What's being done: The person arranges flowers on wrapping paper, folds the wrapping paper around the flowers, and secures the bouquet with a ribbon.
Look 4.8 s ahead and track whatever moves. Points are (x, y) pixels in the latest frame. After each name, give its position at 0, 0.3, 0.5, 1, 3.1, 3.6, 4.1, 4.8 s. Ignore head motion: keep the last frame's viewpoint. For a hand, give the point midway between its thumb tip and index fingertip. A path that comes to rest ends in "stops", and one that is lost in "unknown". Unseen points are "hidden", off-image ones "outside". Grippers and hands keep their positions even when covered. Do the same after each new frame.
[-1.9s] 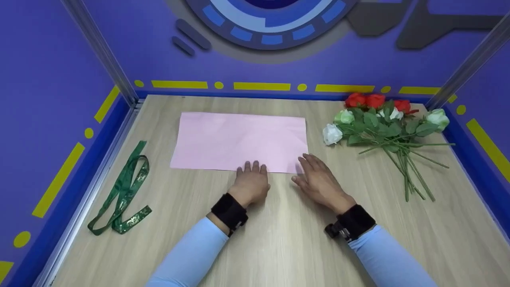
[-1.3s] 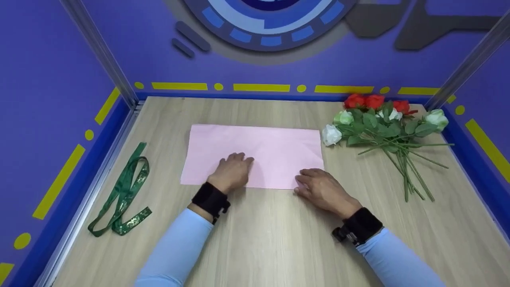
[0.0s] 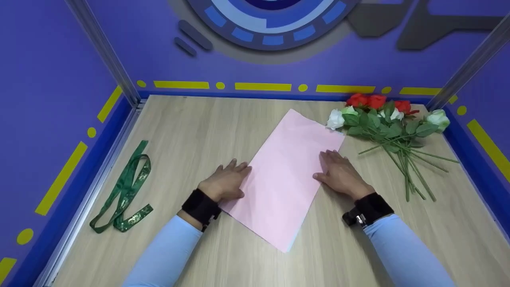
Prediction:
pink and blue wrapping paper: (285, 177) (290, 175) (298, 175) (292, 168) (304, 167) (298, 166) (275, 164) (270, 167)
left hand: (250, 183) (254, 186) (266, 191) (270, 196) (278, 185) (279, 191) (224, 191) (201, 143)
right hand: (321, 168) (328, 165) (330, 163) (328, 164) (328, 149) (273, 157) (258, 173) (308, 176)

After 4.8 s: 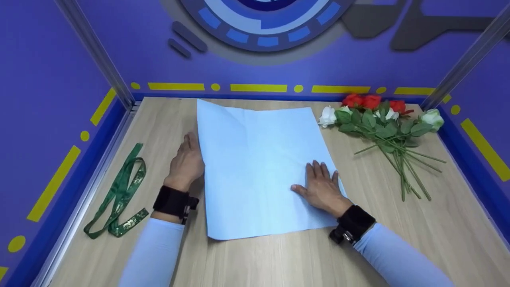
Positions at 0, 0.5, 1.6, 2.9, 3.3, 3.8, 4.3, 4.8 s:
pink and blue wrapping paper: (267, 169) (263, 180) (287, 182) stops
left hand: (197, 146) (217, 165) (237, 184) unknown
right hand: (304, 177) (310, 177) (335, 169) (338, 170) stops

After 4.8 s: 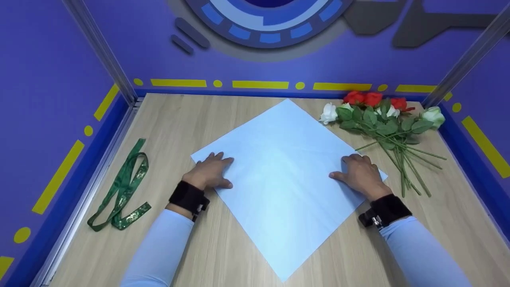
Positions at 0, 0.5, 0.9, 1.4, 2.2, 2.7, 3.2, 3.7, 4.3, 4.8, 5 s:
pale green rose with leafy stem: (413, 127) (413, 127) (413, 127) (413, 127) (411, 125) (403, 103) (322, 98) (283, 119) stops
right hand: (339, 169) (339, 169) (340, 167) (374, 149) (373, 146) (366, 142) (312, 147) (289, 157) stops

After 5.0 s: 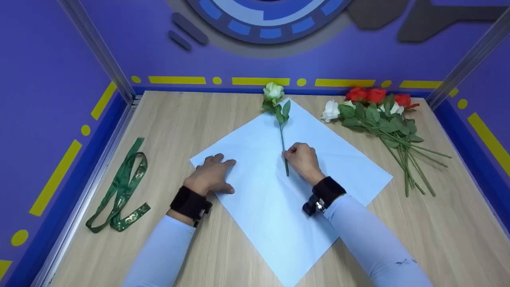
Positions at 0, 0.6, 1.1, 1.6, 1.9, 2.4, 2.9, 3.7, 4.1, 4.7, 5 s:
pale green rose with bare stem: (363, 119) (363, 119) (363, 119) (363, 119) (363, 119) (363, 119) (363, 119) (362, 116) (357, 116) (353, 115) (353, 112)
left hand: (238, 178) (237, 178) (253, 182) stops
right hand: (288, 157) (290, 161) (293, 159) (300, 158) (331, 154) (392, 155) (416, 158) (409, 150) (404, 157) (394, 158) (388, 154)

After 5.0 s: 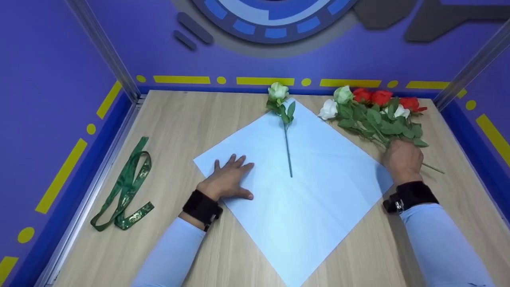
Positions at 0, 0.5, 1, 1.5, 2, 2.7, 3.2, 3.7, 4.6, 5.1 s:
pale green rose with bare stem: (358, 113) (328, 101) (305, 113) (297, 119) stops
white rose: (351, 123) (351, 123) (351, 123) (351, 123) (351, 123) (351, 123) (351, 123) (351, 123) (351, 125) (344, 105)
right hand: (394, 156) (343, 145) (304, 149) (297, 153) (295, 153) (334, 152) (386, 152) (394, 152) (394, 159) (369, 150)

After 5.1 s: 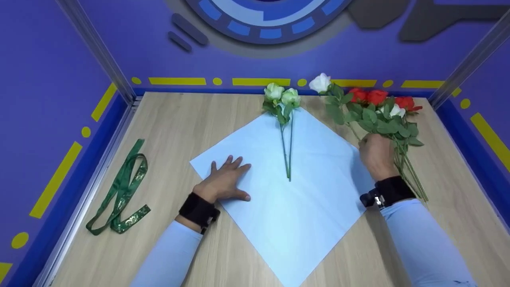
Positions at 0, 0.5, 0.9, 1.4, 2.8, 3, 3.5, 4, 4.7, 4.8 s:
white rose: (339, 106) (316, 112) (303, 116) (300, 117) stops
red rose: (382, 116) (382, 116) (382, 116) (382, 116) (382, 116) (382, 116) (382, 116) (383, 116) (380, 101) (375, 98)
right hand: (365, 149) (315, 144) (302, 148) (298, 149) (330, 149) (348, 150) (395, 163) (406, 168) (393, 158) (384, 154)

